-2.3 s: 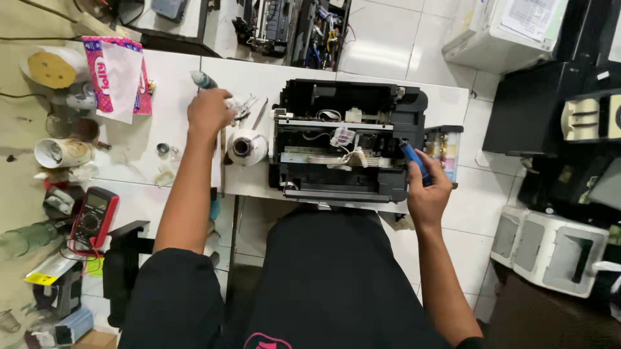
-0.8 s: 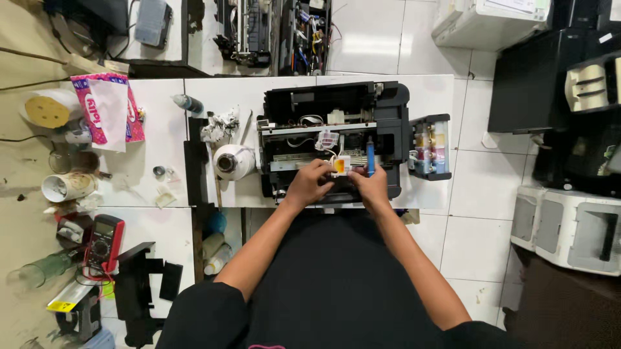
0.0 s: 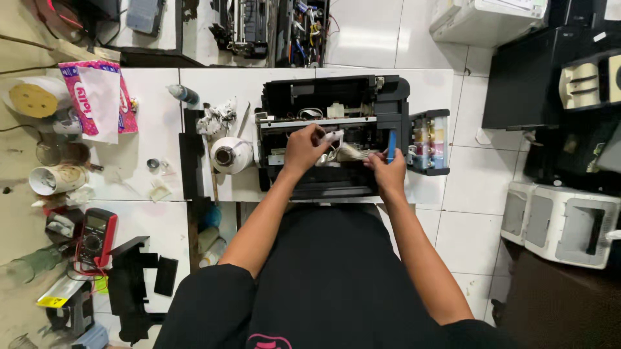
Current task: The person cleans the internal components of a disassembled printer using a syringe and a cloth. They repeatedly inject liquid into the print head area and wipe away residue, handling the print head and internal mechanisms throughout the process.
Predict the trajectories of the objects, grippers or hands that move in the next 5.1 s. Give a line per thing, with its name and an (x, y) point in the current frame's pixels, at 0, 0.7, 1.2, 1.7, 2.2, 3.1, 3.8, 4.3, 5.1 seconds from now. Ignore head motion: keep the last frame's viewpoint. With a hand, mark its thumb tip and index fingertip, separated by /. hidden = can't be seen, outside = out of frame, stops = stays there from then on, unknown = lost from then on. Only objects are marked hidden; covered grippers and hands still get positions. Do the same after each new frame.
syringe with blue plunger: (391, 145) (368, 146) (366, 143) (383, 146) (378, 141) (371, 149) (377, 166) (375, 168) (369, 157)
magenta ink damper: (329, 138) (332, 155) hidden hidden hidden (326, 151) stops
left hand: (330, 140)/(324, 135) (323, 170)/(324, 162) (346, 141)/(346, 138) (346, 131)/(346, 135) (343, 151)/(344, 141) (343, 155)/(341, 162) (347, 156)/(347, 160) (349, 158)/(348, 161) (348, 151)/(346, 156)
right hand: (370, 153)/(381, 153) (349, 157)/(361, 155) (347, 160)/(358, 154) (365, 155)/(373, 156) (362, 142)/(367, 149) (349, 159)/(362, 161) (377, 165)/(375, 163) (374, 165)/(374, 163) (368, 157)/(368, 155)

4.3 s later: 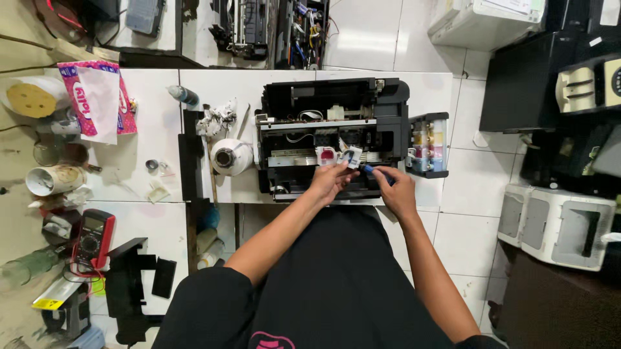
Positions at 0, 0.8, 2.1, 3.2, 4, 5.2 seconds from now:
syringe with blue plunger: (375, 172) (369, 161) (365, 152) (364, 147) (366, 147) (370, 145)
dark blue ink damper: (351, 157) (349, 149) (349, 148) (346, 143) stops
left hand: (349, 161)/(348, 164) (347, 155)/(345, 159) (355, 158)/(352, 136) (354, 155)/(350, 131) stops
right hand: (373, 169)/(373, 167) (367, 161)/(368, 159) (366, 154)/(368, 145) (382, 149)/(378, 139) (381, 152)/(380, 143) (385, 145)/(388, 141)

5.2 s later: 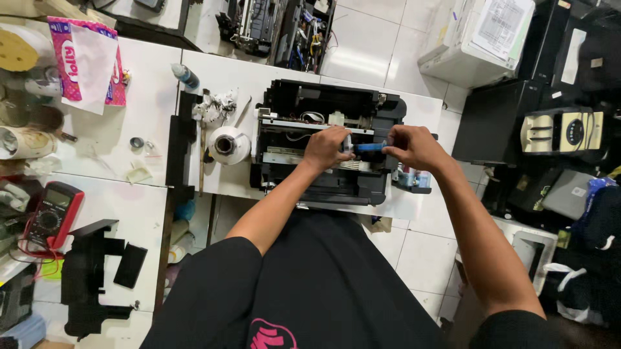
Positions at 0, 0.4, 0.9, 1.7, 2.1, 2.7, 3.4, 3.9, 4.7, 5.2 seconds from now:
right hand: (385, 149)/(389, 146) (387, 150)/(398, 149) (382, 150)/(397, 151) (382, 149)/(397, 153) (381, 150)/(397, 154) (381, 152)/(394, 158) (383, 155)/(397, 158) (382, 152)/(404, 155) (385, 147)/(411, 150) (385, 147)/(412, 147)

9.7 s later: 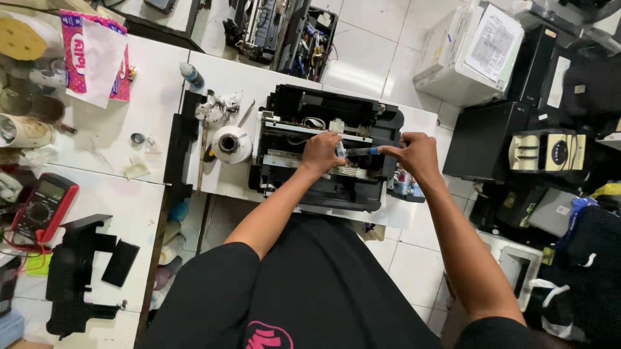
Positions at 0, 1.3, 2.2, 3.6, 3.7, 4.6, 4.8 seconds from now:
syringe with blue plunger: (372, 151) (372, 151) (371, 149) (425, 129) (430, 127) (372, 111) (353, 112)
dark blue ink damper: (341, 149) (341, 149) (340, 149) (342, 148) (342, 148) (327, 145) (327, 145)
left hand: (348, 161)/(342, 140) (347, 161)/(341, 141) (346, 161)/(341, 140) (342, 161)/(346, 141) (341, 161)/(345, 142) (356, 124)/(366, 107) (359, 106)/(360, 102)
right hand: (380, 149)/(406, 154) (381, 150)/(404, 153) (379, 149)/(405, 149) (432, 132)/(456, 146) (440, 130)/(463, 146) (386, 119)/(384, 139) (368, 121)/(366, 138)

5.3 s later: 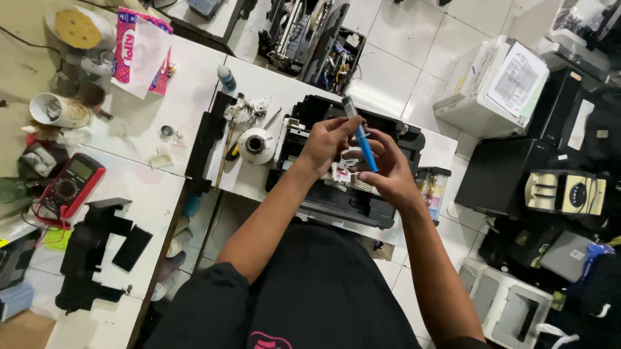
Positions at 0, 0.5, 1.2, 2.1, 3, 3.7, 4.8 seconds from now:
syringe with blue plunger: (360, 135) (309, 144) (264, 153) (338, 126) (378, 129) (410, 141) (438, 146)
crumpled ink-stained tissue: (247, 111) (247, 111) (247, 111) (247, 111) (269, 89) (399, 119) (418, 136)
left hand: (363, 117)/(362, 122) (301, 127)/(307, 141) (273, 160)/(264, 133) (235, 106)/(228, 99) (275, 91)/(267, 86) (389, 124)/(397, 111) (418, 123)/(423, 116)
right hand: (355, 178)/(365, 128) (330, 168)/(310, 132) (271, 164)/(265, 146) (360, 133)/(353, 124) (384, 142)/(393, 143) (414, 158)/(421, 146) (437, 148)/(433, 137)

